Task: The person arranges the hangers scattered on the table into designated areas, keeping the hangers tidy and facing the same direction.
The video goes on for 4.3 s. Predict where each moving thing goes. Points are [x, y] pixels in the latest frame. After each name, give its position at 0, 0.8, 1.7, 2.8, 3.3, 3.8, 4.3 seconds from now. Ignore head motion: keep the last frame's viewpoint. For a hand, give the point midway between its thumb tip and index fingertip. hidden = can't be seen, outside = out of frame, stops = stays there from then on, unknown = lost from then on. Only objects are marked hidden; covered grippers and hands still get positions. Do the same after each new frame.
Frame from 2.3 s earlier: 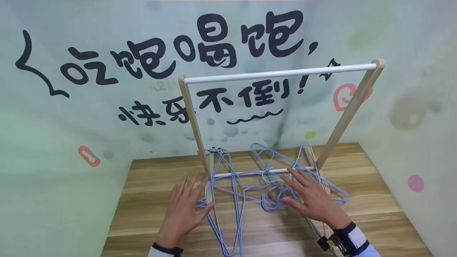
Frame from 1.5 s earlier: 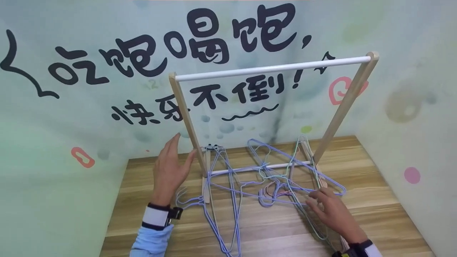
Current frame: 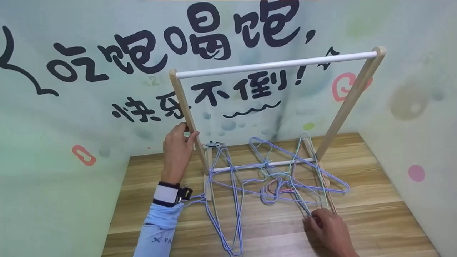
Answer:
mint green hanger: [306, 178] [312, 170] [325, 165] [343, 139] [352, 123] [353, 110] [359, 104]
right hand: [309, 213] [325, 209] [342, 198] [363, 184] [373, 171] [376, 160] [382, 151]

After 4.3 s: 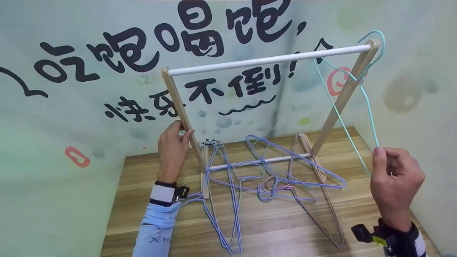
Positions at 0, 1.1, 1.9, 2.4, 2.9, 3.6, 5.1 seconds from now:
mint green hanger: [353, 99] [348, 108] [349, 111] [342, 111] stops
right hand: [377, 146] [370, 145] [384, 159] [361, 168] [315, 183] [264, 204] [235, 205]

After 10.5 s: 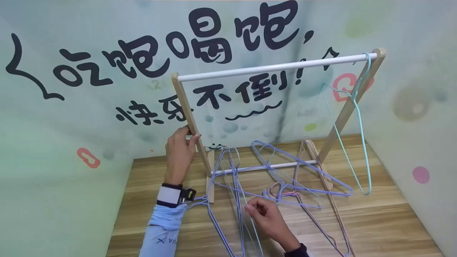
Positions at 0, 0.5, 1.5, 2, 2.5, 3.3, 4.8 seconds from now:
light blue hanger: [239, 190] [242, 189] [254, 181] [263, 177] [273, 174] [290, 167] [307, 148]
right hand: [246, 204] [249, 202] [261, 192] [269, 187] [278, 182] [294, 175] [312, 158]

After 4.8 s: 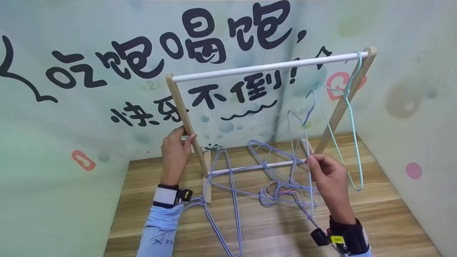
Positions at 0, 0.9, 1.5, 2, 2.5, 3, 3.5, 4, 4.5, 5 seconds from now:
light blue hanger: [301, 146] [309, 134] [315, 127] [319, 122] [322, 116] [325, 113] [329, 108] [327, 114] [327, 117] [331, 117]
right hand: [307, 155] [315, 146] [321, 141] [325, 136] [328, 131] [331, 128] [332, 124] [331, 125] [333, 127] [340, 130]

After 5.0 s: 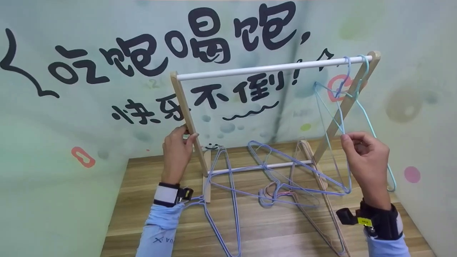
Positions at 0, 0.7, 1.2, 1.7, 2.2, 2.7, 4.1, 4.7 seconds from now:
light blue hanger: [333, 119] [324, 120] stops
right hand: [342, 133] [338, 157] [325, 172] [312, 178] [302, 175] [300, 172] [292, 178] [292, 179]

